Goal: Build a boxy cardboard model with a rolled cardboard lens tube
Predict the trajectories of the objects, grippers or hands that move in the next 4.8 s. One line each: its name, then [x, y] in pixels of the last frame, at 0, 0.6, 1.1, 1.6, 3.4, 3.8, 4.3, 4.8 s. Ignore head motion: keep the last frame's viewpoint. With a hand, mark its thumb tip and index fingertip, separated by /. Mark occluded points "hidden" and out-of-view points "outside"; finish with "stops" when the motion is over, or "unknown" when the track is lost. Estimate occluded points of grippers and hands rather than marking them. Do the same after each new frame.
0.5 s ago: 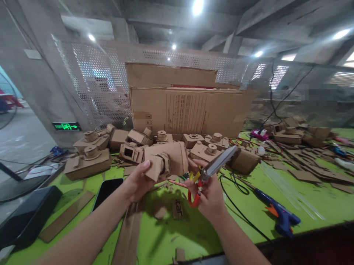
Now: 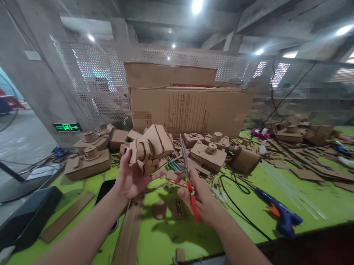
boxy cardboard camera model: [152, 149] [146, 147] [148, 148] [150, 148] [133, 144] [136, 149] [137, 149] [141, 155]
scissors with red and yellow handles: [189, 183] [178, 189] [182, 185] [182, 182] [174, 168] [171, 173] [171, 174] [174, 176]
left hand: [131, 149]/[149, 150] [142, 152]/[143, 150] unknown
right hand: [175, 190]/[176, 169] [168, 195]/[169, 177] [172, 187]/[173, 173] [171, 185]/[175, 181] [164, 171]/[164, 164] [170, 171]/[156, 169] [159, 184]/[161, 173] [165, 178]/[172, 175]

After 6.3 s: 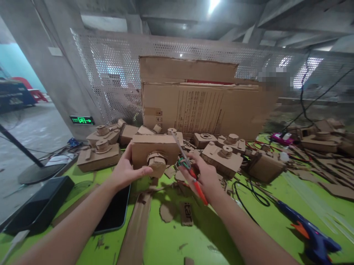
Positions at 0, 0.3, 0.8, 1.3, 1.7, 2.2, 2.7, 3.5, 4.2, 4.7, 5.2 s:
boxy cardboard camera model: [155, 153] [159, 155] [148, 149] [146, 147] [147, 149] [161, 157] [171, 182] [140, 149] [144, 153] [148, 155] [155, 153]
scissors with red and yellow handles: [188, 166] [188, 169] [180, 171] [179, 174] [181, 176] [194, 164] [194, 163] [181, 174] [182, 177] [185, 169] [193, 163]
left hand: [154, 168]/[144, 141] [158, 171]/[149, 146] [157, 163]/[136, 135] [152, 155]/[135, 139] [152, 158]/[137, 141] [155, 174]/[148, 141] [166, 205]/[165, 152] [146, 154]/[129, 138] [150, 158]/[135, 140] [144, 157]/[138, 141] [154, 169]/[144, 137]
right hand: [180, 167]/[182, 157] [175, 171]/[180, 150] [171, 177]/[177, 160] [169, 177]/[174, 171] [172, 175]/[179, 179] [180, 165]/[179, 159] [179, 168]/[177, 162] [171, 180]/[175, 167] [177, 178]/[180, 178] [175, 171]/[177, 165] [176, 166]/[180, 153]

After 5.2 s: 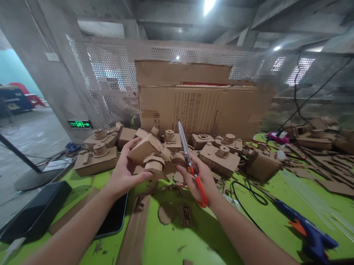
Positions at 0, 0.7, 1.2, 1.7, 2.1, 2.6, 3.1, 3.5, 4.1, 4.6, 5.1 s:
boxy cardboard camera model: [152, 155] [155, 161] [152, 158] [150, 155] [147, 154] [150, 157] [148, 156] [149, 156] [157, 160] [151, 146] [152, 149]
scissors with red and yellow handles: [190, 165] [187, 165] [176, 180] [177, 180] [178, 177] [178, 176] [180, 176] [185, 168] [187, 167] [179, 174] [179, 177]
left hand: [151, 172]/[141, 140] [154, 173]/[146, 148] unknown
right hand: [173, 168]/[177, 155] [176, 172]/[181, 154] [165, 183]/[170, 175] [169, 181]/[175, 180] [170, 180]/[177, 177] [171, 179]/[179, 176] [173, 179]/[178, 173] [177, 169]/[180, 164] [179, 171]/[181, 153] [170, 178]/[175, 170] [172, 178]/[178, 178]

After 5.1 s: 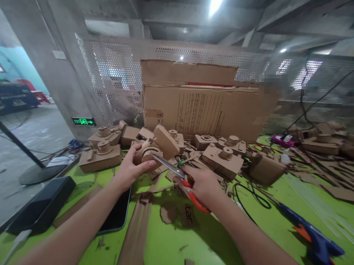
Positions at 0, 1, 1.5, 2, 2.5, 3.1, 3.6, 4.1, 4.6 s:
boxy cardboard camera model: [156, 147] [157, 146] [154, 145] [156, 146] [155, 149] [155, 152] [158, 156] [154, 153] [157, 162]
scissors with red and yellow handles: [182, 177] [181, 174] [183, 173] [185, 174] [183, 178] [180, 177] [182, 179] [192, 164] [189, 165]
left hand: [155, 162]/[146, 146] [159, 172]/[150, 148] [157, 169]/[147, 147] [159, 168]/[149, 148] [155, 163]/[149, 146] [156, 165]/[149, 147] [156, 168]/[152, 150] [143, 148]/[154, 153] unknown
right hand: [175, 177]/[180, 178] [173, 184]/[175, 166] [179, 177]/[179, 166] [188, 177]/[185, 171] [183, 179]/[184, 176] [173, 180]/[178, 176] [182, 181]/[183, 179] [185, 162]/[188, 159] [188, 172]/[191, 162]

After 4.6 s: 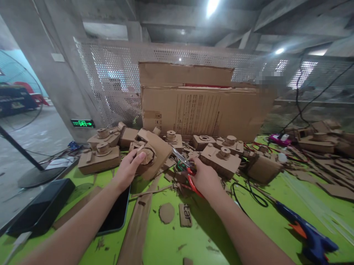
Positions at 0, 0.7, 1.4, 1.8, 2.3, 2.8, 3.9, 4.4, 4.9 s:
boxy cardboard camera model: [155, 162] [160, 174] [162, 177] [160, 175] [161, 176] [163, 182] [171, 183] stops
scissors with red and yellow handles: [188, 166] [201, 165] [202, 168] [210, 171] stops
clear plastic ruler: hidden hidden hidden hidden hidden hidden [159, 174] [159, 176] [163, 183]
pink pencil: hidden [204, 200] [204, 200] [204, 200] [204, 200] [204, 200] [198, 202] [231, 206] [190, 148]
right hand: [186, 172]/[189, 163] [204, 172]/[204, 161] [209, 172]/[205, 161] [228, 199]/[222, 192] [225, 213]/[217, 191] [218, 227]/[215, 205] [207, 208]/[207, 210] [227, 209]/[221, 198] [195, 142]/[188, 145]

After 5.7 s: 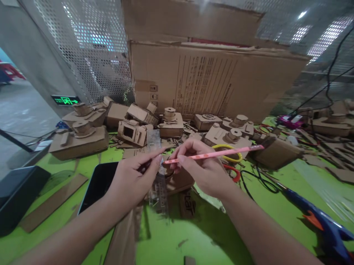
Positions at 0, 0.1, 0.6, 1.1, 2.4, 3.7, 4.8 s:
clear plastic ruler: [157, 174] [157, 174] [157, 174] [156, 174] [156, 174] [146, 152] [161, 174]
pink pencil: [213, 155] [213, 154] [214, 153] [214, 154] [215, 155] [221, 194] [250, 169]
left hand: [162, 157]/[166, 150] [162, 158]/[166, 149] [161, 158]/[165, 149] [161, 158]/[165, 149] [162, 158]/[164, 149] [149, 156]/[141, 129] [159, 166]/[149, 166]
right hand: [174, 155]/[180, 160] [174, 156]/[181, 161] [174, 156]/[180, 160] [175, 156]/[179, 161] [174, 158]/[179, 163] [174, 166]/[172, 152] [217, 134]/[192, 148]

